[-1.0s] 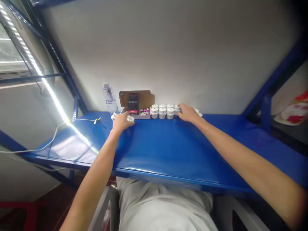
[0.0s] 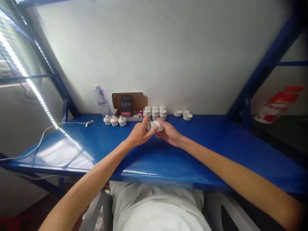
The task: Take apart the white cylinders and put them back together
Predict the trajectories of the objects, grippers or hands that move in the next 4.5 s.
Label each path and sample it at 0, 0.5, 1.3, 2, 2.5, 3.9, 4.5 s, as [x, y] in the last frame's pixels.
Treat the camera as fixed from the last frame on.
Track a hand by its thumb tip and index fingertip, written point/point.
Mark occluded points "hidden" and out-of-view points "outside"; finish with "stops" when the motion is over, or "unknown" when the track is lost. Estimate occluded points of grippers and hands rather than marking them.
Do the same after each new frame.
white cylinder body: [151, 126] [139, 120] [138, 125] [133, 122] [130, 120] stops
white cylinder cap: [158, 126] [177, 115] stops
white cylinder body: [163, 117] [163, 117] [163, 117] [161, 130] [152, 129] [147, 125] [147, 124]
white cylinder cap: [163, 112] [163, 112] [163, 112] [161, 124] [158, 127] [165, 119] [164, 115]
left hand: [158, 128]/[151, 125] [138, 118]/[137, 119] [140, 128]/[138, 121] [146, 124]/[142, 119] [156, 133]/[153, 127] [148, 127]/[149, 123] [149, 125]/[148, 122]
right hand: [157, 119]/[154, 126] [176, 117]/[176, 113] [176, 120]/[173, 115] [157, 124]/[162, 121] [153, 120]/[159, 130] [165, 122]/[167, 119] [161, 126]/[159, 118]

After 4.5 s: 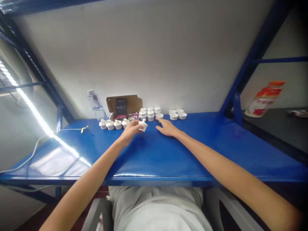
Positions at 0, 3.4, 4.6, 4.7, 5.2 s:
white cylinder body: [142, 126] [135, 122] hidden hidden hidden
white cylinder cap: [159, 116] [165, 113] stops
white cylinder body: [151, 118] [151, 118] [140, 120] [141, 120] [146, 125]
white cylinder cap: [151, 114] [151, 114] [155, 113] [162, 112] [165, 116]
left hand: [144, 127]/[144, 124] [143, 116]/[141, 115] [138, 113]/[142, 120] [140, 114]/[142, 119] [149, 129]/[149, 124]
right hand: [157, 127]/[155, 119] [156, 124]/[152, 112] [156, 117]/[151, 113] [162, 116]/[158, 111] [166, 118]/[166, 116]

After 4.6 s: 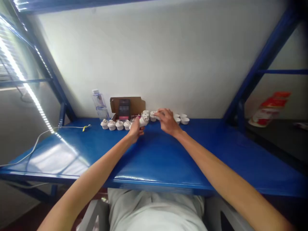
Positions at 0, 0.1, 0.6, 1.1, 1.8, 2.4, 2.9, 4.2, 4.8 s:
white cylinder body: [143, 122] [144, 122] [149, 127] [145, 128] [149, 129] [117, 134] hidden [99, 132] [99, 132]
white cylinder cap: [159, 116] [165, 116] [168, 119] stops
white cylinder body: hidden [161, 117] [161, 117] [161, 117] [161, 117] [161, 117] hidden [142, 126] [140, 135]
white cylinder cap: [160, 112] [160, 112] [160, 112] [160, 112] [160, 112] [160, 112] [160, 112] [149, 125] [159, 124]
left hand: [142, 114]/[145, 122] [144, 116]/[145, 121] [151, 132]/[151, 127] [147, 131]/[149, 125] [151, 133]/[151, 127] [119, 138]/[118, 131] unknown
right hand: [159, 120]/[154, 115] [165, 119]/[161, 114] [168, 122]/[169, 120] [167, 123]/[163, 121] [159, 128]/[155, 123] [158, 129]/[153, 126] [157, 125]/[154, 116] [151, 127]/[149, 126] [161, 127]/[161, 124]

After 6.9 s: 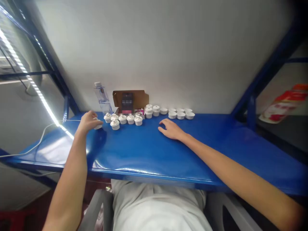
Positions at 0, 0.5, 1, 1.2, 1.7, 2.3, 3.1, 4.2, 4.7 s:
white cylinder body: [156, 114] [156, 114] [155, 117] [156, 131] [156, 119] [147, 123] [130, 126] [126, 126] [126, 126]
white cylinder cap: [156, 108] [156, 108] [155, 112] [158, 124] [162, 119] [163, 120] [165, 114] stops
right hand: [159, 128]/[159, 125] [159, 125]/[157, 120] [154, 116]/[155, 113] [154, 122]/[158, 123] [159, 113]/[158, 119] [161, 123]/[164, 121] [156, 128]/[157, 123] [156, 127]/[156, 123] [155, 129]/[152, 123]

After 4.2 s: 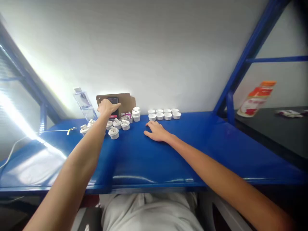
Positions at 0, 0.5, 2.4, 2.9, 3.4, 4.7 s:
white cylinder body: [136, 119] [136, 119] [139, 132] [132, 128] [131, 131] [121, 132]
white cylinder cap: [136, 114] [136, 114] [144, 130] [138, 128] [145, 127] [142, 115]
left hand: [120, 105]/[108, 104] [123, 126]/[119, 125] [138, 133]/[138, 123] [129, 121]/[130, 127] [129, 132]/[135, 125] [123, 134]/[124, 130]
right hand: [144, 132]/[145, 128] [143, 134]/[140, 128] [141, 121]/[142, 131] [137, 132]/[135, 126] [143, 131]/[145, 123] [141, 131]/[139, 126]

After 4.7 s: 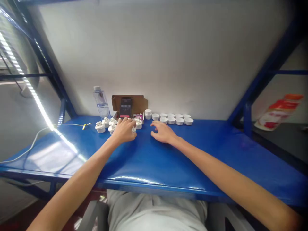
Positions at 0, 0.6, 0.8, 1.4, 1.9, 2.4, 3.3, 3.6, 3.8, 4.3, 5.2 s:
white cylinder body: [133, 130] hidden hidden hidden hidden [132, 133] [130, 130] [126, 129] hidden hidden [124, 130]
white cylinder body: [148, 117] [149, 128] [152, 137] [143, 123] [143, 125] [135, 123] [142, 132] [142, 132] [134, 130] stops
white cylinder cap: [148, 112] [150, 122] [153, 130] [151, 123] [157, 126] [155, 128] [155, 120] stops
left hand: [135, 132]/[136, 128] [140, 129]/[140, 128] [151, 139]/[147, 127] [146, 119]/[143, 124] [146, 126]/[140, 123] [142, 124]/[137, 120] [131, 132]/[134, 128] [130, 132]/[132, 127] [138, 134]/[141, 125] [138, 131]/[137, 124] [159, 153]/[154, 133]
right hand: [152, 131]/[150, 126] [150, 125]/[149, 118] [150, 130]/[150, 129] [150, 128]/[150, 122] [156, 130]/[159, 125] [154, 133]/[157, 133] [155, 136]/[152, 134] [151, 139]/[146, 131] [147, 141]/[142, 129] [146, 141]/[143, 137] [152, 134]/[153, 128]

